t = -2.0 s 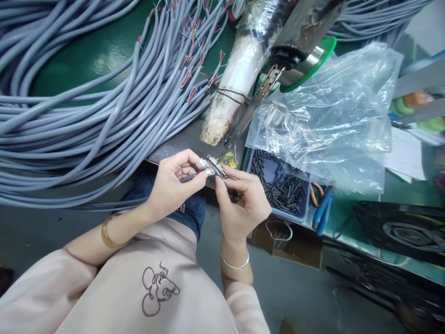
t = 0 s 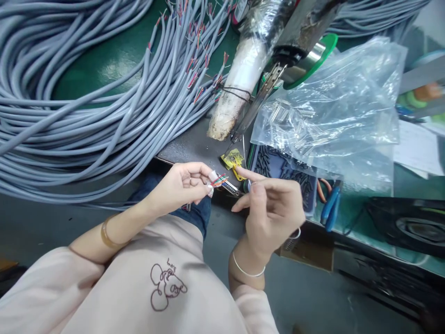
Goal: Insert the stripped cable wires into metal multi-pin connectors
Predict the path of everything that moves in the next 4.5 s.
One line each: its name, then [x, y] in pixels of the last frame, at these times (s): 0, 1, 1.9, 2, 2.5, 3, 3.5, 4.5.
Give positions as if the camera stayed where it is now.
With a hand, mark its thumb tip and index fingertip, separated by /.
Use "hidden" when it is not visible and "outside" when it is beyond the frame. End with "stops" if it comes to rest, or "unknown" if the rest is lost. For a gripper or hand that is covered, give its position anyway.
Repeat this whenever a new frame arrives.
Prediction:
metal multi-pin connector: [231, 187] [222, 176] [225, 172] [225, 172] [220, 180] [220, 175] [221, 164] [223, 160]
grey cable with stripped coloured wires: [203, 186] [200, 181] [201, 178] [201, 177] [197, 186] [198, 183] [197, 173] [200, 166]
thin silver solder wire: [245, 154] [276, 233] [244, 153] [244, 153] [243, 152] [244, 153] [239, 147] [278, 214]
left hand: [214, 195]/[213, 184] [208, 184]/[209, 180] [210, 182]/[209, 175] [210, 182]/[209, 175] [202, 190]/[202, 190] [214, 190]/[205, 185] [219, 172]/[209, 172] [221, 164]/[212, 166]
right hand: [251, 184]/[250, 192] [228, 185]/[229, 189] [229, 183]/[232, 185] [229, 182]/[232, 185] [227, 189]/[230, 194] [228, 185]/[229, 190] [225, 179]/[226, 185] [226, 174]/[226, 182]

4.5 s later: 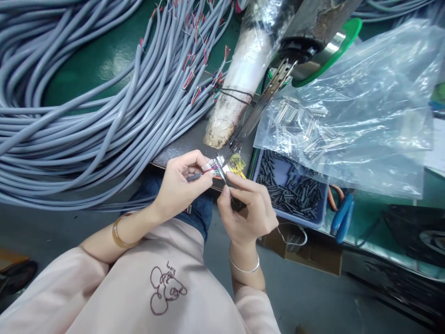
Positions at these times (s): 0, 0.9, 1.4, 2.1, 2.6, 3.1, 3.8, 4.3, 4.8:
thin silver solder wire: [281, 235] [282, 233] [240, 159] [236, 160] [280, 231] [254, 176] [242, 160] [240, 163] [238, 161]
left hand: [218, 174]/[208, 176] [218, 171]/[209, 171] [218, 180]/[208, 174] [217, 177]/[206, 170] [215, 179]/[206, 172] [216, 187]/[207, 182] [214, 187]/[206, 184] [215, 189]/[205, 182] [217, 183]/[208, 179]
right hand: [224, 184]/[224, 194] [224, 178]/[224, 184] [225, 180]/[227, 190] [225, 175]/[225, 183] [222, 180]/[222, 191] [267, 206]/[293, 203] [223, 185]/[221, 192] [223, 187]/[221, 192] [223, 184]/[223, 188]

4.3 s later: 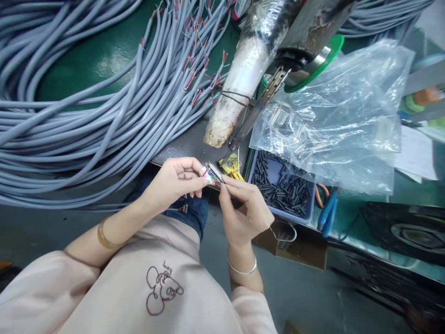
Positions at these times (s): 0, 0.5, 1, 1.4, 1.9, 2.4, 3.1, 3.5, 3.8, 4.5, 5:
metal multi-pin connector: [215, 173] [216, 169] [218, 161] [218, 162] [227, 198] [222, 196] [214, 177] [220, 164] [223, 161] [220, 162] [218, 166]
grey cable with stripped coloured wires: [193, 181] [194, 177] [195, 170] [194, 169] [199, 193] [192, 202] [189, 184] [195, 174] [197, 172] [195, 172] [195, 176]
thin silver solder wire: [238, 161] [237, 160] [238, 158] [275, 224] [243, 152] [239, 168] [238, 160] [234, 159] stops
left hand: [215, 187]/[204, 180] [216, 181]/[208, 177] [215, 175]/[208, 170] [215, 175]/[206, 171] [220, 202]/[210, 194] [206, 206]/[211, 216] [212, 189]/[197, 184] [214, 173]/[203, 171] [217, 172]/[207, 169] [212, 173]/[207, 177] [209, 177]/[207, 182]
right hand: [221, 184]/[221, 189] [221, 182]/[222, 185] [223, 176]/[226, 182] [221, 177]/[221, 185] [221, 202]/[224, 212] [225, 191]/[229, 199] [219, 191]/[218, 198] [223, 181]/[224, 189] [224, 178]/[226, 184] [224, 177]/[225, 182] [222, 182]/[222, 188]

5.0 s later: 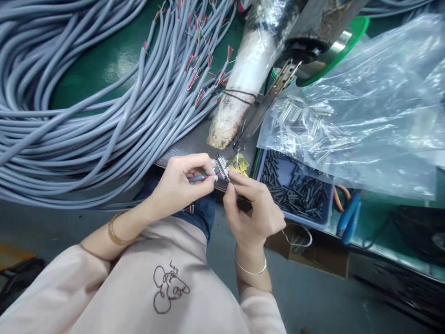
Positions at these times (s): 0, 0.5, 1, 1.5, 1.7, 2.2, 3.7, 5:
metal multi-pin connector: [222, 168] [225, 196] [223, 248] [238, 210] [237, 202] [232, 194] stops
grey cable with stripped coloured wires: [198, 178] [196, 194] [196, 240] [204, 208] [205, 202] [196, 212] [195, 215] [197, 206]
thin silver solder wire: [237, 161] [252, 173] [297, 202] [290, 154] [289, 165] hidden hidden hidden
left hand: [214, 179]/[211, 185] [212, 199]/[212, 183] [210, 245]/[208, 249] [220, 218]/[215, 203] [218, 209]/[210, 195] [221, 204]/[210, 210] [220, 211]/[208, 220] [211, 206]/[210, 199]
right hand: [226, 184]/[226, 192] [222, 200]/[223, 210] [251, 228]/[247, 219] [271, 173]/[281, 183] [296, 176]/[299, 187] [243, 201]/[235, 203] [241, 195]/[232, 204] [218, 205]/[215, 212]

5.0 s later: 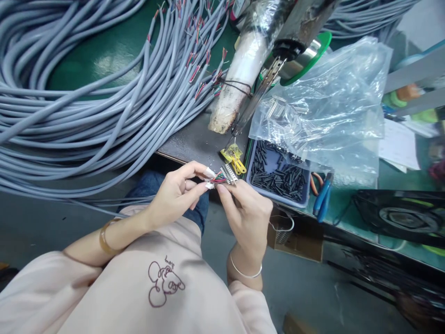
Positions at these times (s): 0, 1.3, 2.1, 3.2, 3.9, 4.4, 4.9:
metal multi-pin connector: [229, 174] [230, 177] [216, 164] [226, 146] stops
grey cable with stripped coloured wires: [199, 186] [200, 193] [194, 173] [203, 151] [202, 154] [203, 150] [202, 150]
thin silver solder wire: hidden [238, 148] [244, 172] [275, 208] [256, 159] [273, 207] [274, 206]
left hand: [212, 185]/[211, 180] [215, 194]/[217, 201] [209, 179]/[199, 176] [223, 156]/[210, 153] [220, 161]/[207, 157] [221, 156]/[206, 153] [219, 158]/[207, 152]
right hand: [218, 184]/[215, 193] [229, 184]/[232, 171] [276, 199]/[288, 185] [229, 161]/[230, 164] [256, 173]/[259, 169] [227, 162]/[230, 165] [225, 161]/[226, 164]

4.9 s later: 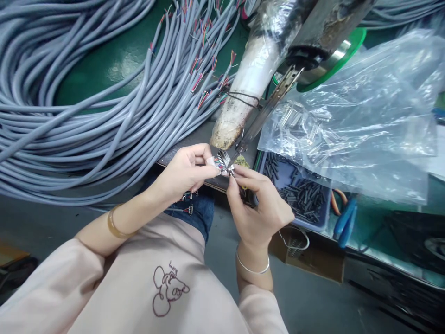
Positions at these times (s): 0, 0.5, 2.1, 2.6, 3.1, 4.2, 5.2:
metal multi-pin connector: [226, 162] [224, 165] [209, 205] [206, 208] [200, 211] hidden hidden
grey cable with stripped coloured wires: [202, 167] [200, 169] [189, 209] [184, 214] [173, 217] hidden hidden
thin silver solder wire: [283, 239] [282, 244] [230, 184] [283, 192] hidden hidden hidden
grey cable with stripped coloured wires: hidden hidden hidden hidden hidden [207, 200] [202, 190]
left hand: [221, 176]/[207, 169] [219, 178]/[207, 173] [196, 215]/[193, 217] [190, 215]/[194, 219] [173, 137]/[185, 124] [208, 208]/[211, 202] [214, 199]/[210, 188]
right hand: [229, 178]/[229, 183] [228, 178]/[228, 185] [242, 197]/[242, 201] [288, 199]/[289, 212] [300, 161]/[300, 163] [285, 176]/[289, 183] [345, 202]/[365, 226]

